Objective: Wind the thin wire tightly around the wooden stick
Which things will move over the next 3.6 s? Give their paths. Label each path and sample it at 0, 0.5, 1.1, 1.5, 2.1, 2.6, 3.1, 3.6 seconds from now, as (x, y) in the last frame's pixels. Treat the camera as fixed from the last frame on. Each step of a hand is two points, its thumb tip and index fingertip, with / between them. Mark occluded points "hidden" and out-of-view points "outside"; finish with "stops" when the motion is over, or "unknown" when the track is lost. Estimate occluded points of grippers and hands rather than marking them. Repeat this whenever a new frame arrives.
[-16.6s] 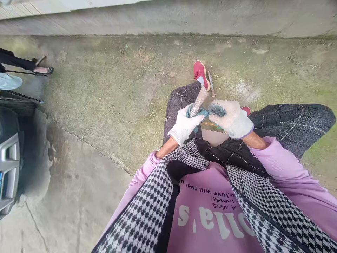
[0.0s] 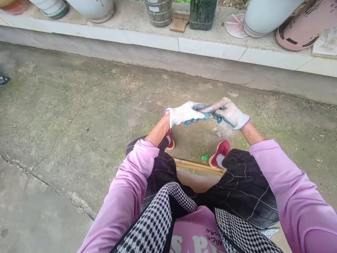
thick wooden stick wrapped with wire: (207, 109) (198, 111) (207, 121) (197, 123) (209, 122) (204, 118) (200, 115) (208, 112)
thin stick spool of wire: (216, 129) (215, 127) (211, 126) (209, 126) (207, 125) (206, 124) (209, 124) (206, 126)
left hand: (207, 120)/(208, 119) (197, 118)/(197, 115) (207, 130)/(204, 128) (193, 128)/(192, 125) (208, 133)/(204, 130) unknown

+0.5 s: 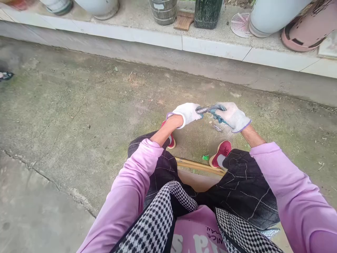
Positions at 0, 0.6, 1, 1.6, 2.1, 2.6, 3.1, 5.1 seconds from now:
thick wooden stick wrapped with wire: (201, 110) (210, 121) (199, 123) (211, 122) (206, 118) (202, 114) (210, 111) (201, 124)
thin stick spool of wire: (217, 127) (213, 126) (211, 125) (210, 125) (209, 124) (212, 124) (208, 125) (187, 112)
left hand: (200, 118)/(199, 115) (210, 130)/(206, 128) (195, 128)/(194, 125) (210, 132)/(207, 130) unknown

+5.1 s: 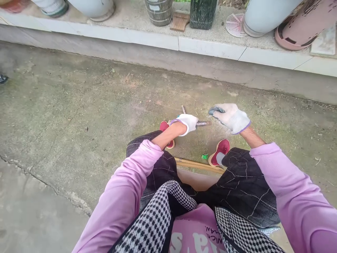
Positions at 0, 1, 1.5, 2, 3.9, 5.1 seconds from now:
thick wooden stick wrapped with wire: (199, 124) (199, 112) (199, 105) hidden (209, 106) (205, 101)
thin stick spool of wire: (184, 112) (192, 116) (197, 118) (186, 117) (189, 132) (189, 133)
right hand: (210, 114)/(209, 117) (208, 114)/(210, 117) (210, 114)/(205, 116) (206, 116)/(203, 119) (208, 112)/(205, 106) (204, 115)/(205, 116)

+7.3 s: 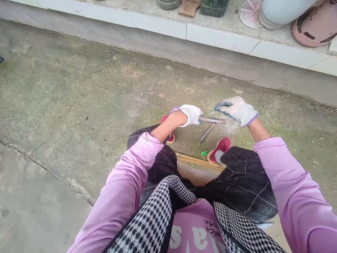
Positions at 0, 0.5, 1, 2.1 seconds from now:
thick wooden stick wrapped with wire: (210, 119) (214, 98) (211, 123) (212, 112)
thin stick spool of wire: (206, 134) (207, 134) (206, 134) (212, 128)
left hand: (199, 125)/(198, 123) (205, 108)/(201, 109) (200, 127)/(198, 125) (205, 116)/(204, 113)
right hand: (216, 109)/(214, 112) (209, 110)/(208, 114) (216, 112)/(215, 115) (220, 117)/(217, 112)

